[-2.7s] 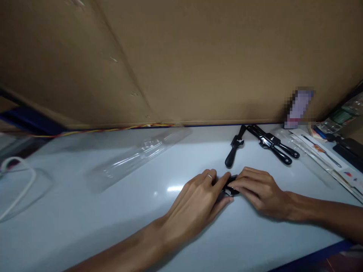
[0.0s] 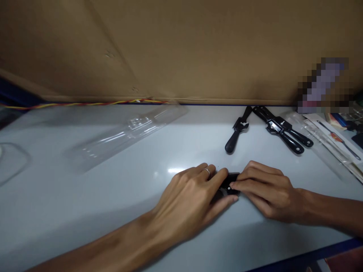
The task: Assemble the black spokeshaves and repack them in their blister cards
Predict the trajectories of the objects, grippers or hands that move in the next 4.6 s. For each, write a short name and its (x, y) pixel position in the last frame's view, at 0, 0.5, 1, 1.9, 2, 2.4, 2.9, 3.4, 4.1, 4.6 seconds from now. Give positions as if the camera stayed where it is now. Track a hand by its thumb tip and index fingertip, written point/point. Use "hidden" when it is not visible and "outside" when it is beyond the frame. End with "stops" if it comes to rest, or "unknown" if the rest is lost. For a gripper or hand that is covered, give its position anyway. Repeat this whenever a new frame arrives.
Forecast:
left hand: (234, 192)/(224, 183) (227, 193)/(234, 184) (230, 191)/(229, 183) (231, 192)/(230, 180) (231, 193)/(229, 180) (224, 187)/(219, 199) (231, 191)/(231, 182) (229, 191)/(229, 185) (229, 189)/(224, 184) (231, 191)/(223, 187)
right hand: (242, 186)/(228, 191) (244, 185)/(233, 192) (244, 184)/(234, 192) (243, 204)/(239, 207) (243, 200)/(237, 204) (245, 189)/(233, 196) (242, 190)/(231, 197) (238, 191)/(232, 194) (237, 189)/(230, 191) (241, 191)/(228, 194)

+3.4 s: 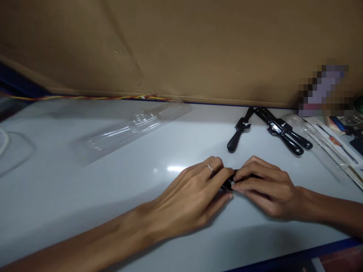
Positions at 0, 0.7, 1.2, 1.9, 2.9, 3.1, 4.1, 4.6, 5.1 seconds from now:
black spokeshave with silver thumbscrew: (230, 181) (228, 181) (230, 182) (232, 174) stops
left hand: (230, 188)/(230, 182) (230, 186)/(225, 181) (231, 189)/(224, 184) (220, 180)/(212, 185) (221, 182)/(213, 183) (221, 181)/(214, 182) (221, 181)/(213, 182) (222, 179)/(213, 182) (224, 179)/(213, 181)
right hand: (239, 188)/(233, 191) (239, 186)/(231, 187) (242, 187)/(230, 190) (247, 189)/(236, 187) (240, 177)/(233, 179) (240, 179)/(232, 183) (246, 181)/(233, 186) (245, 180)/(230, 181) (241, 176)/(235, 182)

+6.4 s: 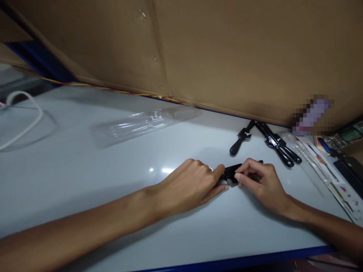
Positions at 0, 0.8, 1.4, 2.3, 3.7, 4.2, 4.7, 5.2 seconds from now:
left hand: (224, 184)/(213, 179) (224, 183)/(212, 179) (224, 182)/(212, 180) (226, 182)/(212, 182) (231, 171)/(202, 176) (225, 184)/(206, 179) (226, 183)/(208, 175) (226, 185)/(207, 176)
right hand: (234, 175)/(237, 178) (238, 185)/(235, 175) (237, 190)/(235, 189) (242, 178)/(237, 180) (241, 173)/(238, 164) (240, 175)/(235, 167) (240, 176)/(234, 166) (243, 181)/(235, 184)

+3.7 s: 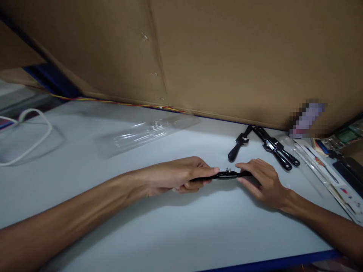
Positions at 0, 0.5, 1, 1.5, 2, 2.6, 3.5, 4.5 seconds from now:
left hand: (228, 176)/(201, 182) (224, 189)/(205, 185) (224, 189)/(207, 181) stops
right hand: (239, 178)/(236, 169) (238, 180)/(233, 171) (238, 181)/(232, 171) (241, 186)/(233, 189) (241, 188)/(229, 191) (237, 182)/(235, 184) (239, 185)/(229, 180) (240, 191)/(226, 187)

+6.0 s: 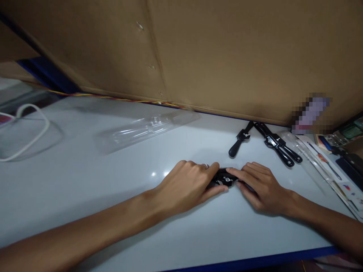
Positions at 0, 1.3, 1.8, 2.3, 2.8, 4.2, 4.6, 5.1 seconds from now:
left hand: (227, 186)/(210, 177) (227, 186)/(209, 177) (227, 186)/(209, 177) (227, 186)/(208, 177) (227, 186)/(208, 178) (227, 185)/(209, 178) (227, 185)/(209, 178) (230, 192)/(211, 183)
right hand: (240, 182)/(227, 173) (240, 185)/(230, 182) (239, 183)/(228, 173) (239, 184)/(231, 182) (241, 186)/(228, 179) (241, 183)/(225, 176) (234, 185)/(225, 176) (232, 189)/(229, 182)

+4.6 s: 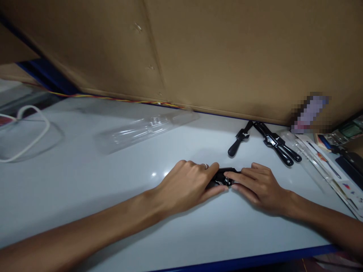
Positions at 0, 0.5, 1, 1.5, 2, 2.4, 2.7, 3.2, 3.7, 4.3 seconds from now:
left hand: (227, 185)/(209, 177) (230, 191)/(211, 182) (227, 188)/(209, 179) (224, 181)/(206, 175) (224, 180)/(208, 173) (223, 178)/(209, 171) (225, 179)/(209, 172) (224, 180)/(208, 173) (225, 178)/(208, 174) (226, 181)/(210, 175)
right hand: (234, 184)/(225, 175) (232, 188)/(229, 181) (236, 180)/(233, 172) (237, 175)/(236, 168) (236, 174)/(237, 173) (236, 174)/(237, 172) (235, 175)/(236, 172) (236, 174)/(236, 173) (235, 174)/(236, 174) (235, 176)/(237, 179)

